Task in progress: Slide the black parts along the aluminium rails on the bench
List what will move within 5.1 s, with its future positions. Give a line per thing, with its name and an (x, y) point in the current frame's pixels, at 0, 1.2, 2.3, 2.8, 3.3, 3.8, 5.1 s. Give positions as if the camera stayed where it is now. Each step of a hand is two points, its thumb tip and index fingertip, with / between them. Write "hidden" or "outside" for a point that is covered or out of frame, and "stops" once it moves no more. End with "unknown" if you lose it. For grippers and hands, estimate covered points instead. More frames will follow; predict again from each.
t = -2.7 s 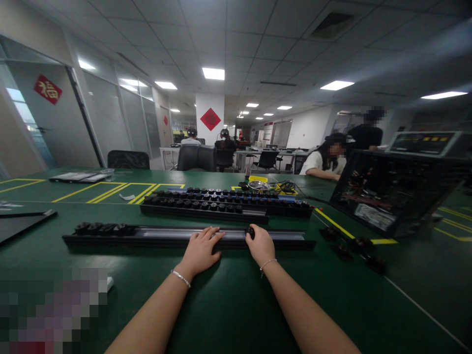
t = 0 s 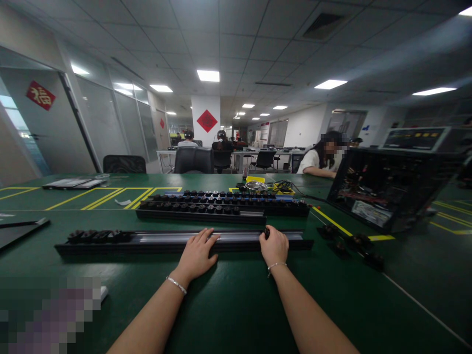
small black plastic part: (267, 232) (277, 231) (284, 233) (289, 233) (293, 233) (297, 233) (306, 232)
right hand: (265, 234)/(266, 228) (273, 234)/(276, 228) (280, 234)/(284, 231) (285, 233)/(290, 232) (289, 233)/(295, 231) (293, 233)/(298, 232) (300, 232)/(307, 231)

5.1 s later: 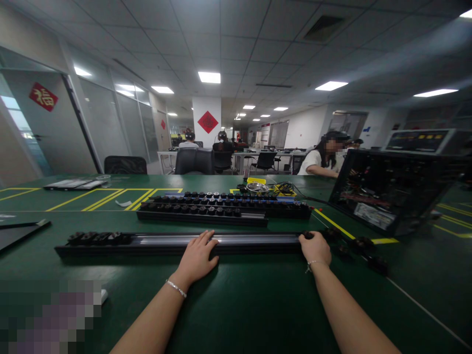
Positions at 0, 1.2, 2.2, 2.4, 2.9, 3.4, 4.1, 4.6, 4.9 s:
small black plastic part: (308, 235) (317, 236) (336, 241) hidden hidden hidden hidden hidden hidden
small black plastic part: (122, 238) (122, 238) (122, 238) (122, 238) (122, 237) (126, 238) (127, 238) (132, 238) (135, 238)
left hand: (215, 257)/(219, 243) (215, 257)/(219, 243) (162, 234)/(152, 229) (149, 234)/(135, 235) (141, 234)/(129, 235) (142, 236)/(131, 236) (137, 235)/(122, 236) (143, 236)/(133, 236) (146, 235)/(132, 235)
right hand: (302, 234)/(308, 234) (310, 234)/(317, 235) (332, 242)/(334, 237) (306, 236)/(306, 241) (282, 245)/(279, 245) (293, 239)/(291, 236) (299, 237)/(300, 231) stops

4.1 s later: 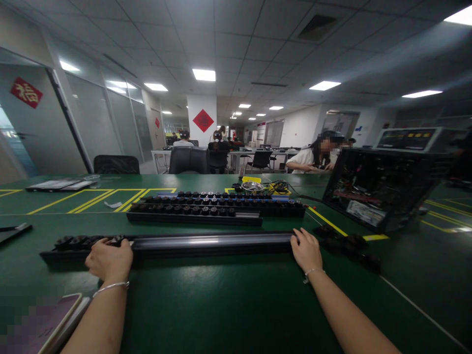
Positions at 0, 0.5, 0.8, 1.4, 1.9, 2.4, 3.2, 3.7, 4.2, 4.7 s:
small black plastic part: (114, 242) (120, 241) (122, 241) (123, 241) (130, 240) (137, 240) (142, 240) (147, 239) (154, 238) (159, 238)
left hand: (126, 238)/(109, 239) (132, 238)/(122, 238) (135, 238)/(121, 238) (134, 237)/(119, 238) (142, 237)/(126, 236) (146, 237)/(133, 234) (150, 236)/(137, 234) (154, 237)/(144, 232) (160, 237)/(151, 231) (165, 237)/(155, 231)

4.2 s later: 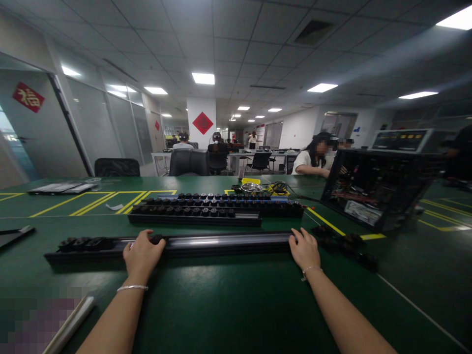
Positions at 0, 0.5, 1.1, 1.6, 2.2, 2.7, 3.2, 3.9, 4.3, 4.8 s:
small black plastic part: (156, 239) (160, 239) (164, 239) (168, 239) (173, 239) (176, 239) (178, 239) (185, 240) (188, 240) (191, 240)
left hand: (161, 237)/(152, 232) (166, 238)/(156, 232) (170, 238)/(160, 232) (174, 238)/(165, 231) (179, 238)/(171, 232) (181, 238)/(172, 232) (183, 239)/(174, 234) (187, 241)/(181, 238) (180, 239)/(181, 239) (183, 242)/(186, 241)

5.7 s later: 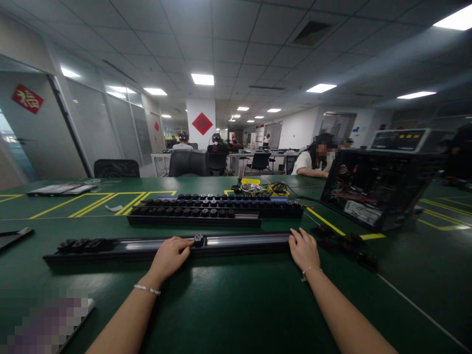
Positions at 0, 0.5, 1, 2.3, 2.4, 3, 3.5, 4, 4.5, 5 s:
small black plastic part: (199, 240) (204, 240) (207, 240) (216, 240) (217, 240) (226, 238) (228, 238) (232, 238) stops
left hand: (189, 247)/(195, 243) (193, 250)/(200, 242) (195, 251)/(202, 242) stops
right hand: (291, 235)/(291, 230) (290, 236)/(290, 229) (243, 250)/(237, 235) (227, 254)/(219, 244) (228, 254)/(220, 243) (223, 241)/(230, 246) (227, 240)/(229, 232) (231, 239)/(232, 232) stops

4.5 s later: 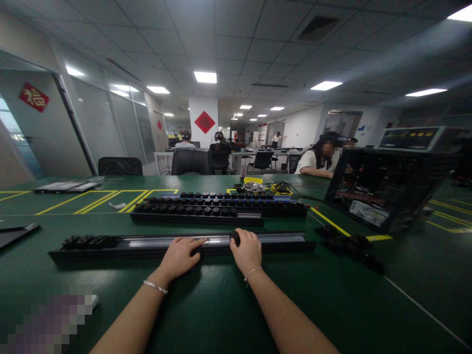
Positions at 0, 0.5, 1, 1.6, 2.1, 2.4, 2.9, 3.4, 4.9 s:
small black plastic part: (235, 237) (236, 236) (236, 236) (238, 236) (239, 236) (241, 235) (245, 235) (248, 235) (263, 233)
right hand: (234, 239)/(235, 232) (236, 238)/(237, 232) (235, 239)/(237, 232) (239, 238)/(239, 232) (238, 237)/(240, 231) (240, 237)/(241, 231) (243, 237)/(244, 231) (247, 237)/(248, 231) (261, 236)/(264, 228)

